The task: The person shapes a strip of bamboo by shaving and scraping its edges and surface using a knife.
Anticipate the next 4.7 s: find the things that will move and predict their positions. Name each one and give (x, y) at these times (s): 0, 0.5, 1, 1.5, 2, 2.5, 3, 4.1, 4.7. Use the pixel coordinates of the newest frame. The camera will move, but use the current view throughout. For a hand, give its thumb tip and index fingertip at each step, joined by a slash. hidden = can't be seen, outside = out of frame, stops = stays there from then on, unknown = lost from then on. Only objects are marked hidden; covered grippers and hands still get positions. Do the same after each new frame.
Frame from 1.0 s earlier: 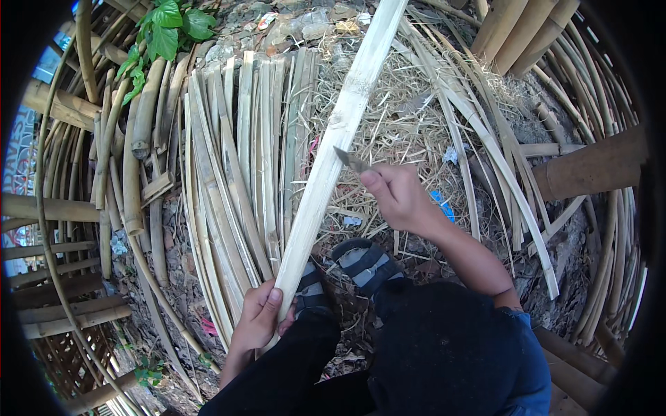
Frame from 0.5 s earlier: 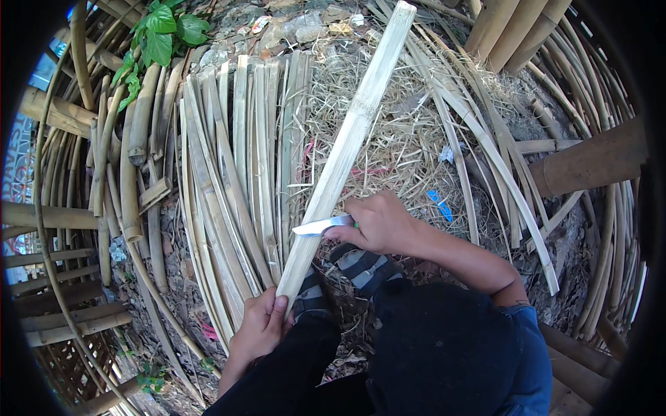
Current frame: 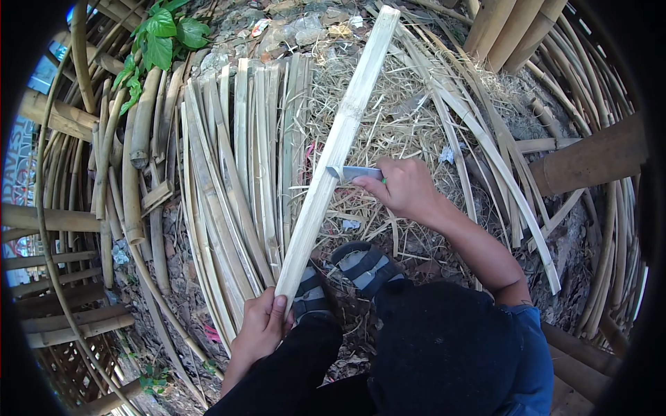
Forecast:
long pale bamboo strip: (330, 166) (341, 177) (332, 181) (334, 184) (336, 178) (330, 188) (329, 188) (327, 175) (329, 192)
knife with green handle: (373, 174) (338, 230) (364, 188) (379, 170) (333, 239) (369, 179) (357, 180) (304, 281) (306, 300)
left hand: (284, 295)/(286, 310) (286, 296)/(287, 312) (284, 301)/(286, 315) (283, 302)/(287, 317) (284, 303)/(287, 319) (284, 302)/(287, 317) (284, 302)/(287, 317) (296, 295)/(294, 302) (295, 295)/(303, 303)
right hand: (358, 179)/(388, 179) (330, 234)/(358, 224) (350, 197)/(374, 189) (367, 178)/(392, 175) (341, 239)/(363, 217) (373, 192)/(393, 190) (359, 194)/(379, 190) (312, 290)/(317, 294) (306, 296)/(328, 320)

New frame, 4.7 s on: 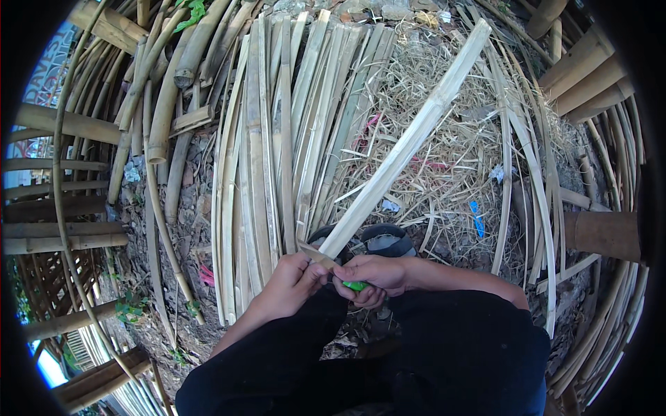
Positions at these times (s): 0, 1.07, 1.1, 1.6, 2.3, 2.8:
left hand: (325, 262)/(328, 272) (326, 263)/(317, 284) (326, 262)/(317, 284) (326, 260)/(319, 281) (329, 258)/(323, 276) (312, 252)/(323, 280)

